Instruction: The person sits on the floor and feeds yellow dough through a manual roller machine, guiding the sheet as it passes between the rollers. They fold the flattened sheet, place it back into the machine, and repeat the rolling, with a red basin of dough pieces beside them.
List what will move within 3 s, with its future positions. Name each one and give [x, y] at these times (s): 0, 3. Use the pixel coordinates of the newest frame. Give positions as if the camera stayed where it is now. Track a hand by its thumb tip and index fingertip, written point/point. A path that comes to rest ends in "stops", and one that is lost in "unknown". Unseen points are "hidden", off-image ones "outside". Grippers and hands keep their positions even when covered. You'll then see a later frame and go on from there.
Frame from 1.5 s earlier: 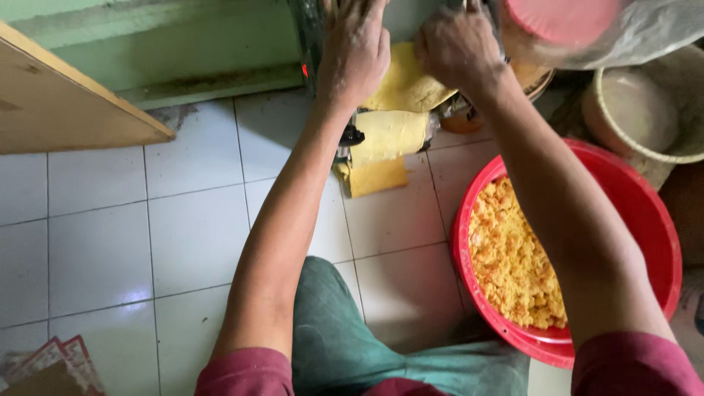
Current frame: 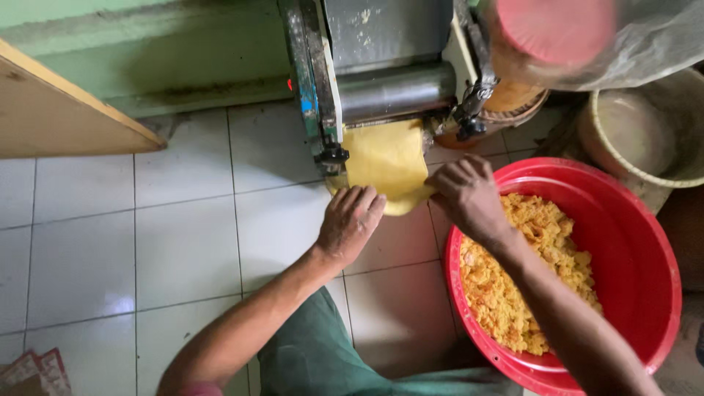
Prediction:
yellow dough sheet: [385, 165] [399, 121]
left hand: [373, 206]/[378, 195] [365, 58]/[363, 31]
right hand: [432, 198]/[431, 182] [371, 59]/[359, 48]

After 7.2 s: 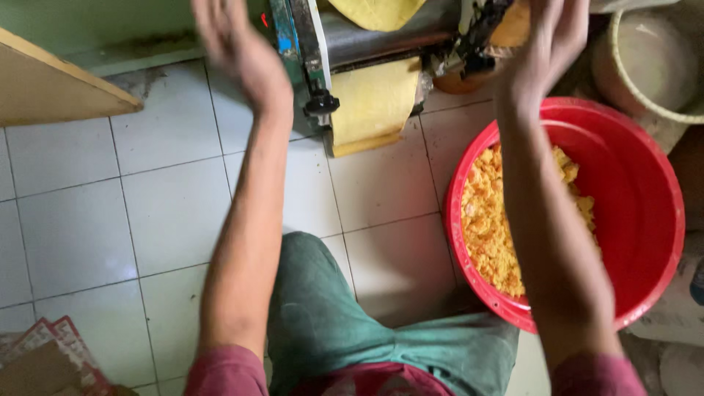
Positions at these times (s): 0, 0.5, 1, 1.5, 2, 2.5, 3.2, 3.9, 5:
yellow dough sheet: [374, 97] [374, 110] [373, 122] [368, 173] [364, 189] [365, 192] [401, 162] [387, 65] [381, 61]
handful of yellow dough pieces: hidden hidden hidden hidden [504, 210] [486, 183] [513, 207] [549, 234] outside
left hand: [244, 16]/[242, 24] [353, 139]/[335, 120] [357, 149]/[351, 133] [357, 204]/[363, 207] [357, 229]/[346, 230] [375, 244]/[370, 235] [396, 210]/[400, 198] [343, 3]/outside outside

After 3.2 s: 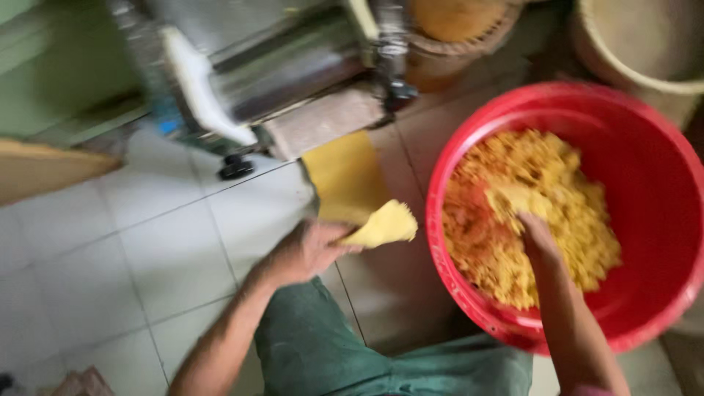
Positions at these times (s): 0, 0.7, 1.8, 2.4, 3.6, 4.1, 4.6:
yellow dough sheet: [354, 196] [308, 100] [300, 96] [305, 108] [306, 99] stops
handful of yellow dough pieces: [515, 202] [553, 234] outside outside hidden outside outside
left hand: [357, 249]/[362, 233] [242, 44]/[255, 18] outside [244, 23]/[259, 10] [235, 30]/outside [238, 32]/outside [244, 37]/[265, 12]
right hand: [516, 208]/[504, 203] [587, 231]/[555, 211] unknown

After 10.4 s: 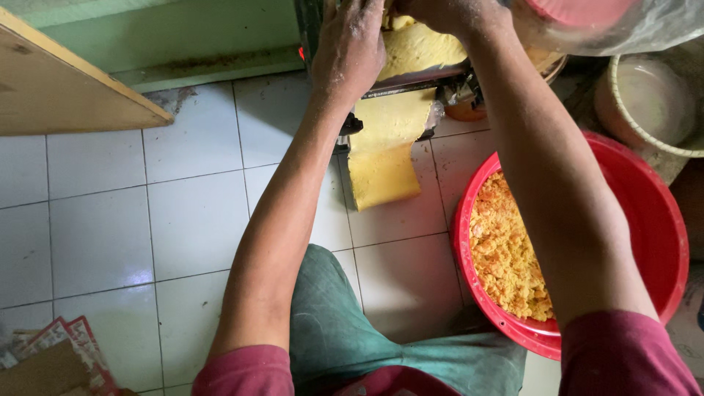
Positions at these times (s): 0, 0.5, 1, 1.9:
yellow dough sheet: [393, 119] [385, 141] [382, 147] [382, 173]
left hand: [369, 27]/outside [374, 29]/[383, 10] [336, 23]/[330, 11] [369, 179]/[357, 157]

